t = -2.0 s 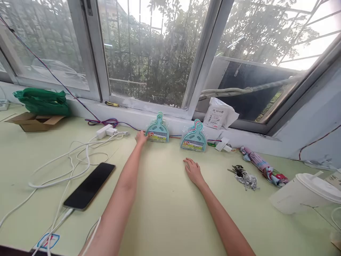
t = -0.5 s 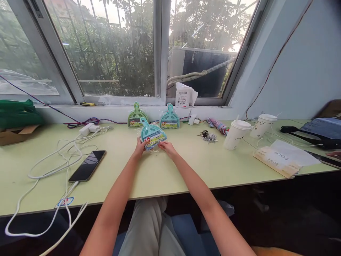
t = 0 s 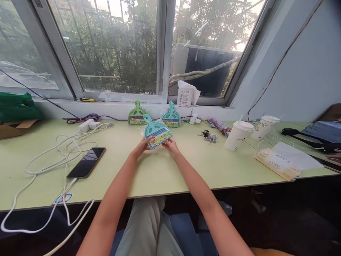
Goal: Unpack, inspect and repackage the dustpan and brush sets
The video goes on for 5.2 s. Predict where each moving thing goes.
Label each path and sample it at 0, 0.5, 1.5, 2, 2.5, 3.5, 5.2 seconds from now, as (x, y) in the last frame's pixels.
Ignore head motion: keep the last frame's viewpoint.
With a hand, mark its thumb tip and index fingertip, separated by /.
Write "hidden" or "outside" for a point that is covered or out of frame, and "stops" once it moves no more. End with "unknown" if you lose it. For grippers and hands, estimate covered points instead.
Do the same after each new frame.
light blue dustpan: (157, 132) (153, 137) (171, 131) (158, 136) (154, 135) (154, 141) (150, 150)
small blue brush: (157, 132) (154, 137) (171, 131) (158, 136) (154, 135) (174, 137) (174, 151)
colorful label card: (160, 139) (159, 140) (175, 135) (162, 139) (178, 134) (201, 145) (201, 145)
clear plastic bag: (156, 132) (150, 137) (122, 133) (113, 134) stops
left hand: (151, 136)/(154, 135) (138, 134)/(141, 136) (116, 134)/(116, 134) (155, 139)/(152, 137) (146, 136)/(145, 134) (143, 138)/(145, 137) (140, 143)/(140, 145)
right hand: (162, 139)/(165, 138) (161, 140)/(163, 137) (178, 137)/(178, 133) (168, 135)/(167, 135) (175, 134)/(176, 135) (176, 131)/(172, 135) (189, 148)/(181, 141)

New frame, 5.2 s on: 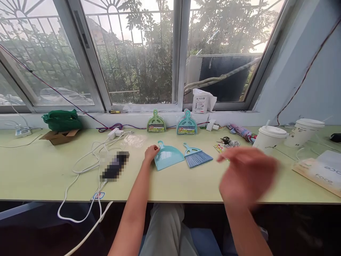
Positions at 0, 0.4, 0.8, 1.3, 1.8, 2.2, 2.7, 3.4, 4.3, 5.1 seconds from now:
light blue dustpan: (168, 156) (168, 156) (169, 152) (180, 157) (181, 157) (181, 155) (182, 148) (166, 144) (166, 144) (175, 145)
small blue brush: (196, 156) (195, 155) (197, 151) (183, 153) (183, 154) (182, 153) (183, 149) (166, 144) (167, 145) (175, 145)
colorful label card: (220, 149) (220, 149) (220, 149) (220, 149) (220, 149) (220, 149) (220, 149) (224, 153) (184, 139) (181, 146)
left hand: (159, 148)/(159, 150) (157, 149)/(157, 152) (158, 149)/(158, 152) (169, 150)/(170, 148) (169, 150)/(173, 150) (170, 152)/(172, 153) (176, 144)/(176, 140) (165, 145)/(162, 142) (165, 144)/(162, 142) (178, 149)/(173, 144)
right hand: (211, 153)/(203, 146) (189, 150)/(192, 149) (192, 145)/(195, 145) (173, 149)/(173, 149) (176, 150)/(175, 147) (175, 151)/(173, 148) (180, 143)/(179, 139) (212, 145)/(213, 143) (187, 140)/(187, 139) (179, 144)/(184, 141)

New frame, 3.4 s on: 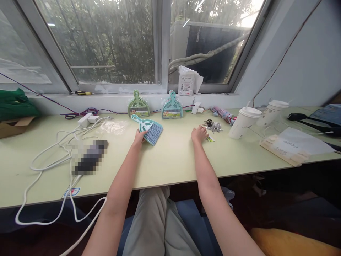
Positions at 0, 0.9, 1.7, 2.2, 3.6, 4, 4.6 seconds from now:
light blue dustpan: (149, 130) (149, 131) (159, 132) (156, 128) (164, 133) (163, 130) (161, 125)
small blue brush: (150, 131) (150, 132) (159, 132) (157, 128) (164, 132) (163, 129) (161, 125)
colorful label card: (207, 137) (168, 125) (164, 132) (161, 129) (168, 130) (167, 128) (165, 126)
clear plastic bag: (113, 127) (113, 127) (113, 127) (113, 127) (132, 132) (132, 130) (149, 114)
left hand: (148, 132)/(145, 128) (148, 131)/(145, 129) (162, 136)/(157, 130) (156, 133)/(154, 128) (146, 137)/(146, 134) (136, 135)/(139, 133) (144, 123)/(136, 119)
right hand: (195, 129)/(197, 127) (171, 125)/(171, 125) (163, 130)/(168, 127) unknown

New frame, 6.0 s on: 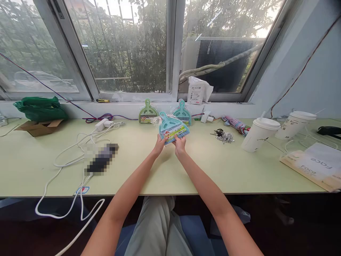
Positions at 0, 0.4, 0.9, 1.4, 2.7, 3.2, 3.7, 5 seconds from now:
light blue dustpan: (172, 128) (175, 126) (158, 130) (161, 135) (180, 118) stops
small blue brush: (173, 128) (175, 126) (158, 130) (161, 135) (180, 119) (180, 117) stops
colorful label card: (175, 134) (177, 132) (160, 135) (162, 138) (179, 126) (180, 123) stops
clear plastic bag: (170, 124) (174, 123) (157, 130) (160, 134) (180, 117) stops
left hand: (169, 137)/(165, 131) (167, 133)/(169, 132) (154, 135)/(153, 132) (156, 139)/(158, 136) (171, 128)/(170, 124) (173, 123)/(169, 118) (152, 137)/(148, 127) (104, 161)/(99, 151)
right hand: (175, 134)/(178, 133) (177, 133)/(180, 131) (176, 140)/(173, 135) (175, 135)/(172, 135) (190, 126)/(190, 124) (188, 122)/(192, 114) (181, 130)/(179, 122) (180, 140)/(177, 133)

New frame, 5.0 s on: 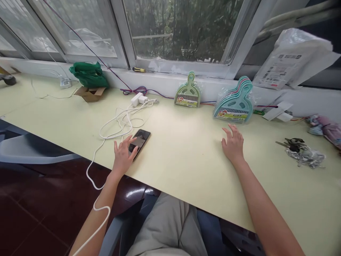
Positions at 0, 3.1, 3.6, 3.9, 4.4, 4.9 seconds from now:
black smartphone: (137, 144) (141, 130) (139, 131) (140, 131) (137, 134) (137, 134)
left hand: (137, 146)/(133, 135) (148, 132)/(137, 125) (148, 132)/(137, 124) (148, 132)/(138, 124) (160, 117)/(157, 112) (180, 96)/(174, 92)

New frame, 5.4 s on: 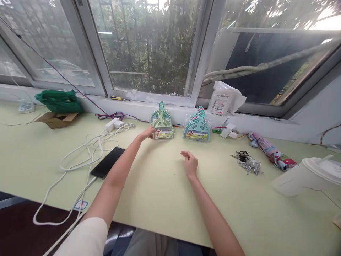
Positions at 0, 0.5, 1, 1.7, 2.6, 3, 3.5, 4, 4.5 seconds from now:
light green dustpan: (162, 127) (167, 146) (173, 150) (187, 148) (181, 158) (178, 163) (164, 155) (169, 162) (169, 162)
green brush with gray bristles: (162, 127) (167, 146) (173, 151) (188, 149) (182, 160) (179, 165) (196, 168) (203, 172) (203, 172)
colorful label card: (163, 134) (169, 153) (176, 159) (192, 156) (232, 164) stops
clear plastic bag: (162, 126) (165, 146) (171, 151) (135, 135) (117, 135) stops
left hand: (157, 131)/(156, 129) (159, 150)/(159, 147) (166, 157)/(164, 147) (130, 141)/(135, 140) unknown
right hand: (187, 157)/(181, 152) (176, 161)/(172, 163) (181, 159)/(184, 157) (193, 156)/(197, 154) (210, 153)/(200, 158) (184, 156)/(183, 159) (201, 156)/(201, 160) (202, 160)/(201, 161) (200, 160)/(199, 161)

